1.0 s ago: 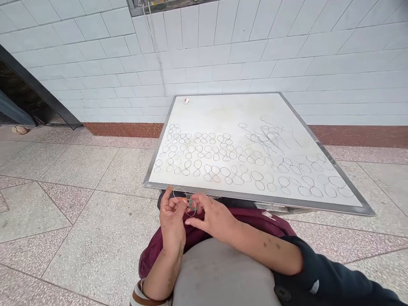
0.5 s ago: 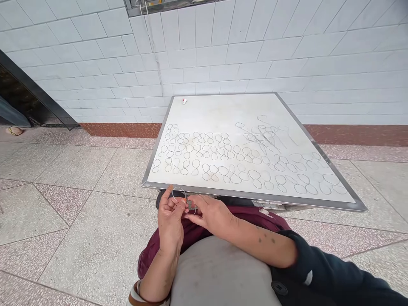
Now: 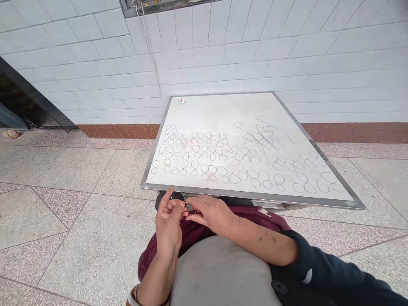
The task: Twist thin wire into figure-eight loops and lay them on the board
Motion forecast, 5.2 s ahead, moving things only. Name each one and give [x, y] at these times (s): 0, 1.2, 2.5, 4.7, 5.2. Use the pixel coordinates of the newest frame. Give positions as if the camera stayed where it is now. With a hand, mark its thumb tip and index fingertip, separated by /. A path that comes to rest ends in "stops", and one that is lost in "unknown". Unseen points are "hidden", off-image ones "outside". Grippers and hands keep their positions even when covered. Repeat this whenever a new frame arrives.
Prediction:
left hand: [184, 201]/[172, 188] [186, 205]/[178, 191] [175, 202]/[176, 191] unknown
right hand: [186, 219]/[187, 205] [191, 207]/[193, 209] [196, 201]/[196, 203] [203, 206]/[199, 210] [238, 208]/[240, 215]

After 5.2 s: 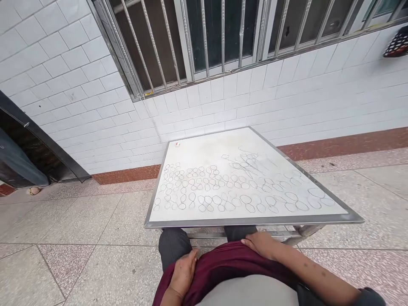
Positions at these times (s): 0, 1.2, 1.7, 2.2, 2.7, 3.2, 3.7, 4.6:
thin wire with looped end: [228, 157] [228, 157] [228, 154] [217, 144] [212, 192] [205, 213] [202, 219] [200, 220]
right hand: [242, 240]/[248, 249] [247, 170]/[244, 171] [227, 157]/[229, 156] [224, 148]/[223, 151] [215, 192]/[218, 198] [208, 210]/[208, 214] [204, 218]/[205, 222] [203, 221]/[205, 226]

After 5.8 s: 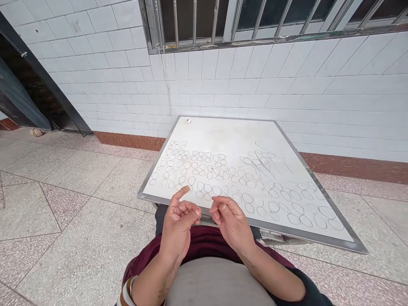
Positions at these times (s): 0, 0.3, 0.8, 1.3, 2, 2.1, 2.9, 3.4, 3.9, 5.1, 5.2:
thin wire with looped end: [205, 211] [207, 217] [208, 218] [209, 230] [207, 231] [207, 230] [204, 222] [203, 221] [205, 227] [206, 219] [206, 218]
left hand: [200, 206]/[189, 187] [203, 212]/[191, 190] [204, 214]/[193, 191] [207, 231]/[203, 200] [206, 230]/[201, 202] [206, 228]/[202, 201] [198, 211]/[194, 197] [199, 214]/[196, 197] [202, 220]/[199, 198] [203, 215]/[200, 201] [202, 216]/[199, 200]
right hand: [221, 205]/[213, 200] [219, 203]/[209, 191] [214, 210]/[201, 201] [213, 220]/[197, 218] [211, 225]/[196, 223] [211, 224]/[197, 222] [210, 212]/[206, 220] [209, 211]/[203, 218] [209, 212]/[204, 217] [208, 211]/[205, 211] [209, 210]/[205, 213]

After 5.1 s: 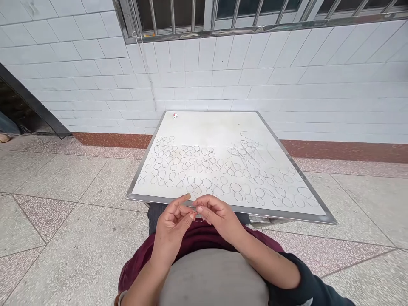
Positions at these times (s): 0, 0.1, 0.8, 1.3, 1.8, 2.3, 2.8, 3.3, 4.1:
thin wire with looped end: [197, 214] [197, 213] [195, 218] [194, 221] [191, 221] [191, 221] [189, 223] stops
left hand: [193, 211]/[190, 197] [192, 212]/[189, 197] [186, 210]/[186, 201] [186, 209]/[183, 198] [189, 211]/[183, 196] [188, 213]/[184, 196] [186, 212]/[175, 193] [187, 218]/[179, 196] [187, 220]/[180, 200]
right hand: [199, 207]/[195, 207] [199, 205]/[196, 208] [197, 205]/[197, 208] [197, 209]/[197, 213] [192, 212]/[194, 218] [190, 211]/[190, 212] [188, 212]/[185, 212] [190, 205]/[184, 204] [186, 206]/[181, 208]

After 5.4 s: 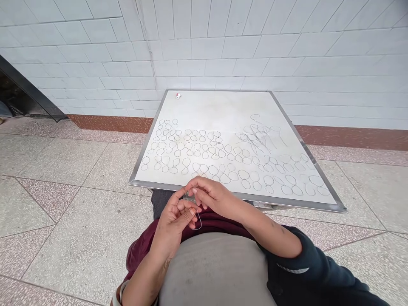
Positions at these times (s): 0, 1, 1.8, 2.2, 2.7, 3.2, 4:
left hand: [195, 206]/[190, 188] [195, 206]/[190, 190] [197, 207]/[186, 186] [198, 208]/[188, 187] [191, 206]/[179, 185] [196, 207]/[185, 187] [198, 209]/[187, 187]
right hand: [192, 191]/[186, 194] [197, 197]/[193, 207] [201, 211]/[187, 201] [199, 210]/[189, 200] [202, 198]/[198, 201] [203, 200]/[201, 200] [206, 202]/[203, 202]

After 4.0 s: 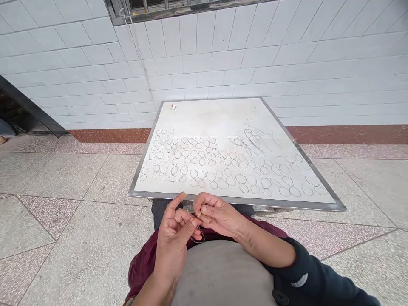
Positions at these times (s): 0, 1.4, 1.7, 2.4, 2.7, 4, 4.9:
thin wire with looped end: [196, 224] [182, 212] [180, 213] [180, 214] [180, 215] [178, 207] [181, 209]
left hand: [195, 217]/[184, 195] [181, 211]/[168, 193] [179, 210]/[167, 193] [179, 210]/[168, 193] [177, 211]/[165, 194] [176, 202]/[164, 192] [174, 205]/[165, 196]
right hand: [202, 209]/[200, 209] [189, 222]/[190, 216] [190, 216]/[186, 218] [187, 215]/[190, 214] [185, 216]/[186, 221] [181, 212]/[178, 201] [186, 213]/[181, 200]

